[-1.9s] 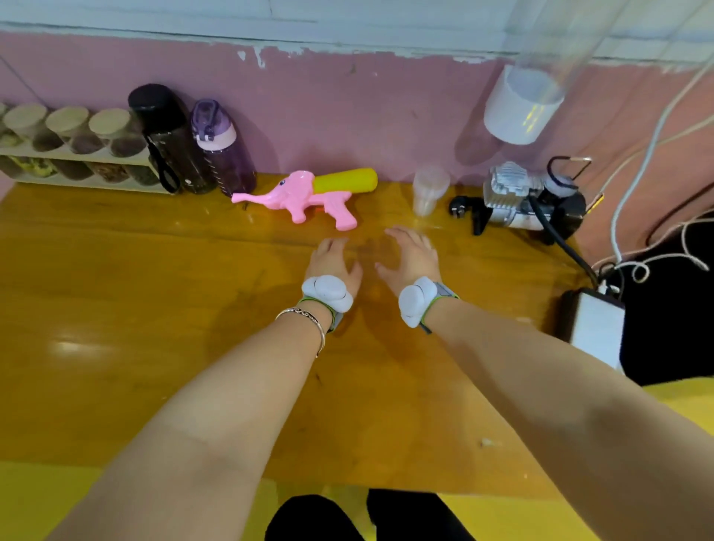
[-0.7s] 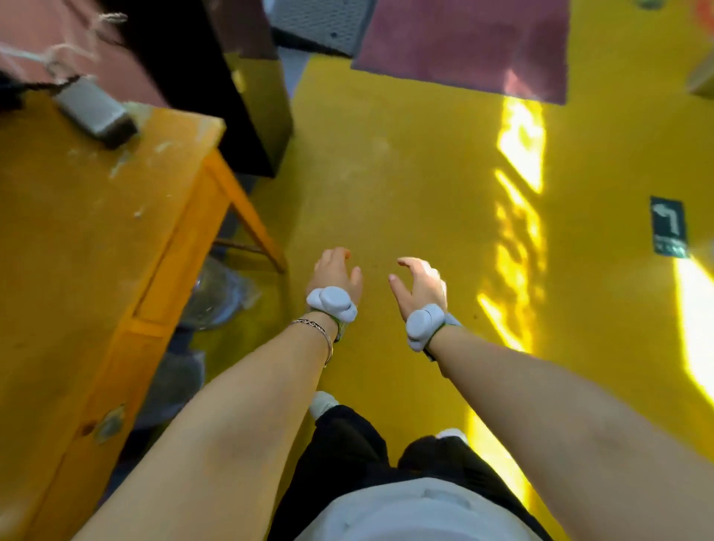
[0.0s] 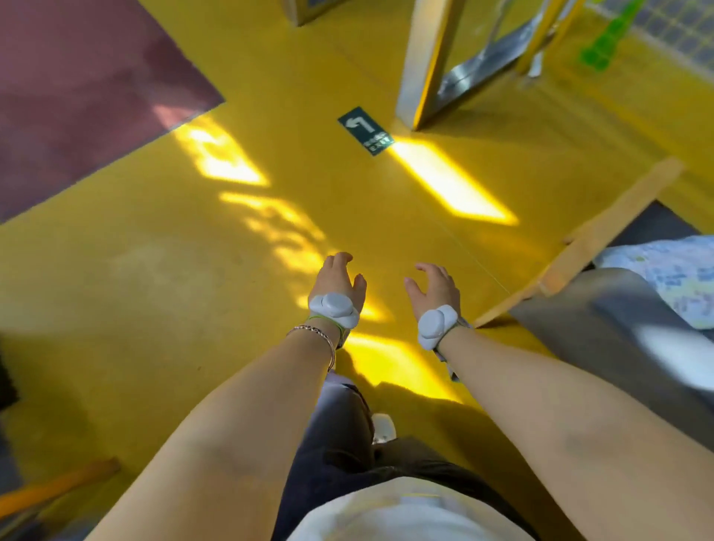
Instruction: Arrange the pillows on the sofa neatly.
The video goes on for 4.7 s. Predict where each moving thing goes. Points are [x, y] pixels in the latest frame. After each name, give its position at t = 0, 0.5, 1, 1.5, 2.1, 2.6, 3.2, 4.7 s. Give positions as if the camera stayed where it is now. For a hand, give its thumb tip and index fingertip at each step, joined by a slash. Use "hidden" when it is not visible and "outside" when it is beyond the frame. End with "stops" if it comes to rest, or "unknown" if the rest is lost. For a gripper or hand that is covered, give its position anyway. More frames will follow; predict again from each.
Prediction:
left hand: [358, 271]/[348, 255] [461, 145]/[460, 133] [589, 98]/[588, 92] outside/[712, 35] outside outside outside outside
right hand: [405, 276]/[413, 265] [497, 183]/[512, 185] [608, 143]/[617, 153] outside outside outside outside outside

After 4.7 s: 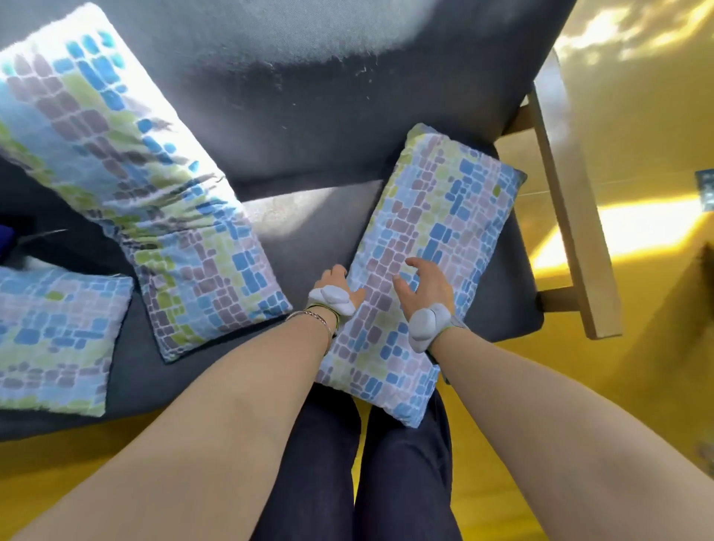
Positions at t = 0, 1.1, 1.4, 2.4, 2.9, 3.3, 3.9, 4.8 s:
long mosaic-patterned pillow: [415, 262] [380, 229] [369, 217] [405, 121] [404, 124] [394, 125] stops
creased long mosaic-patterned pillow: [139, 190] [139, 190] [139, 190] [139, 190] [139, 190] [139, 190] [139, 190] [155, 194]
left hand: [365, 288]/[339, 272] [323, 254]/[329, 237] [312, 218]/[325, 212] [335, 123]/[338, 99] [342, 131]/[333, 92] [330, 117]/[312, 83] [105, 220]/[93, 189] [118, 245]/[104, 222]
right hand: [394, 273]/[406, 258] [372, 249]/[389, 219] [439, 202]/[409, 146] [482, 77]/[465, 69] [463, 92]/[452, 52] [395, 122]/[389, 70] [161, 235]/[162, 186] [196, 255]/[231, 227]

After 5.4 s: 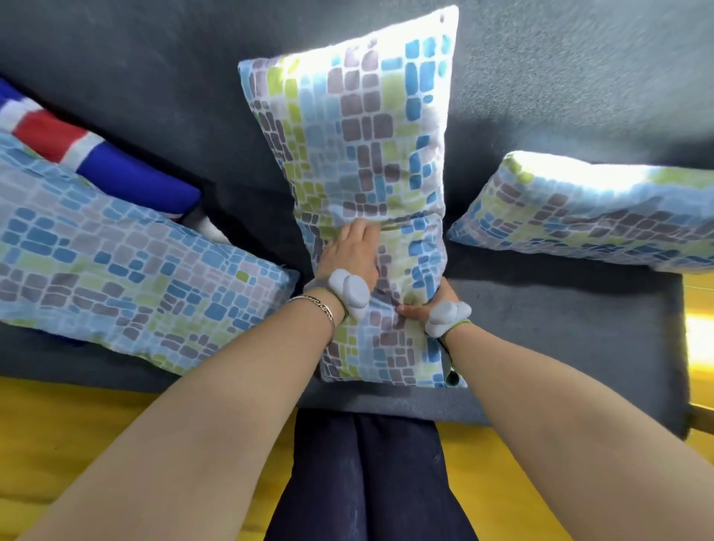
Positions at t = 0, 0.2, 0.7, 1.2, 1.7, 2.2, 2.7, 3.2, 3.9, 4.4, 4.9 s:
creased long mosaic-patterned pillow: [366, 206] [366, 216] [416, 266] [456, 256] stops
long mosaic-patterned pillow with zipper: [112, 268] [112, 268] [112, 268] [112, 268] [112, 268] [112, 268] [87, 246] [100, 256] [168, 196] [169, 194] [162, 176]
left hand: [365, 256]/[375, 227] [408, 238]/[443, 212] [376, 259]/[387, 247] [424, 255]/[432, 227] [418, 232]/[404, 192] [252, 234]/[246, 199] [114, 245]/[125, 203] [87, 224]/[80, 225] [104, 148]/[118, 138] [48, 135]/[80, 116] outside
right hand: [396, 305]/[424, 276] [421, 329]/[432, 294] [510, 294]/[483, 264] [558, 250]/[546, 210] [451, 249]/[456, 194] [292, 264]/[300, 218] [165, 270]/[177, 233] [204, 284]/[207, 246] [222, 139]/[219, 133] [130, 184]/[141, 124] outside/[14, 77]

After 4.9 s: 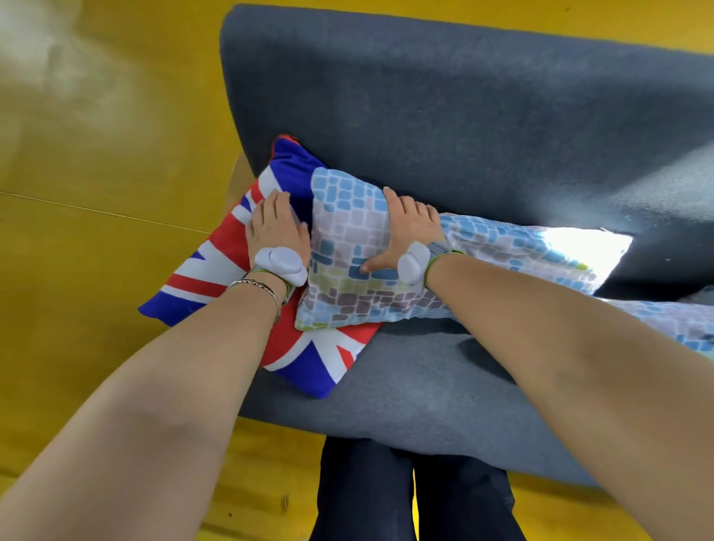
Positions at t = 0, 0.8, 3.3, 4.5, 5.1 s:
long mosaic-patterned pillow with zipper: [441, 257] [459, 271] [443, 246] [390, 221] [378, 219]
Union Jack cushion: [262, 279] [278, 310] [412, 339] stops
left hand: [298, 222]/[277, 189] [305, 273]/[278, 257] [378, 246]/[370, 212] [307, 207]/[307, 196] [383, 253]/[383, 214]
right hand: [358, 269]/[385, 186] [395, 278]/[420, 232] [503, 255]/[507, 217] [467, 230]/[460, 211] [486, 258]/[495, 232]

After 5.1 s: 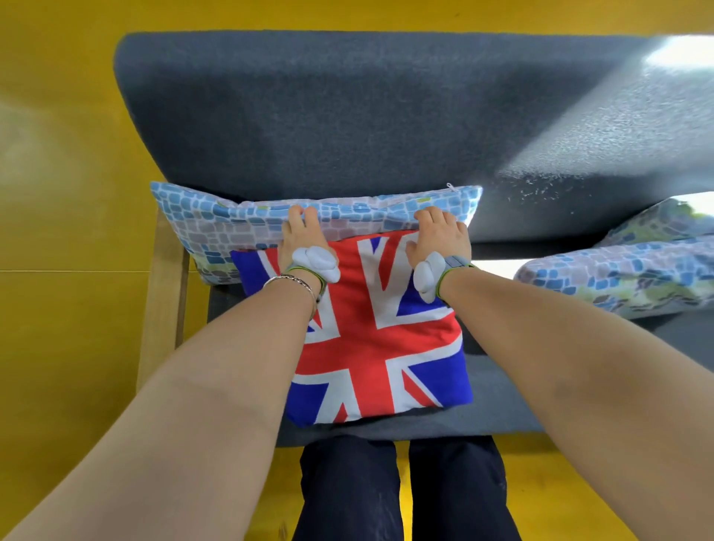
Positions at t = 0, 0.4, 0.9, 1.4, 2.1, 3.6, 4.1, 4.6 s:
creased long mosaic-patterned pillow: [630, 279] [630, 279] [630, 279] [606, 283] [553, 263] [583, 251] [595, 269] [595, 269]
Union Jack cushion: [359, 335] [359, 335] [359, 335] [359, 335] [359, 335] [369, 330] [369, 352] [446, 364]
left hand: [317, 251]/[310, 215] [411, 258]/[400, 228] [577, 276]/[554, 242] [553, 274]/[554, 263] [477, 247]/[470, 241] [435, 277]/[398, 228] [446, 318]/[417, 290] [478, 353]/[481, 300]
right hand: [412, 238]/[417, 214] [499, 242]/[502, 219] [651, 272]/[640, 237] [673, 273]/[649, 245] [588, 232]/[593, 243] [499, 261]/[493, 223] [464, 312]/[448, 246] [538, 348]/[510, 317]

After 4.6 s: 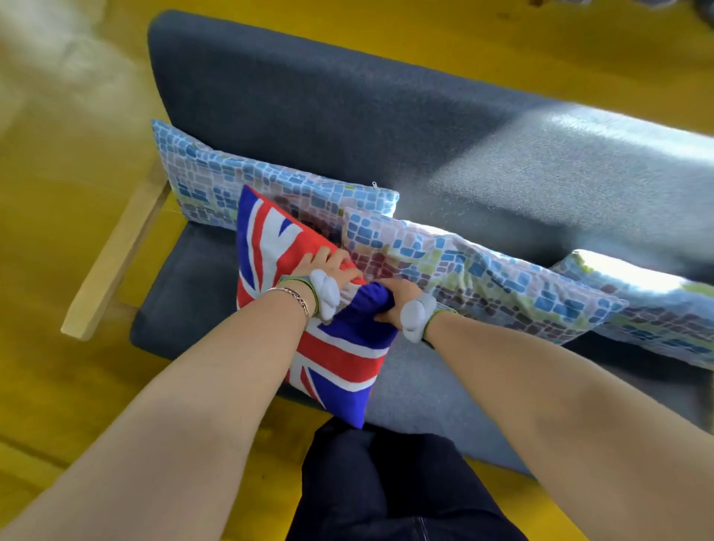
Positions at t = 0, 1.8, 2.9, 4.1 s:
Union Jack cushion: [312, 318] [535, 185] [546, 153] [535, 163]
left hand: [329, 308]/[353, 273] [543, 100]/[560, 70] [499, 110]/[438, 12] [475, 112]/[449, 56]
right hand: [374, 318]/[368, 291] [634, 181]/outside [656, 161]/outside [605, 199]/[650, 138]

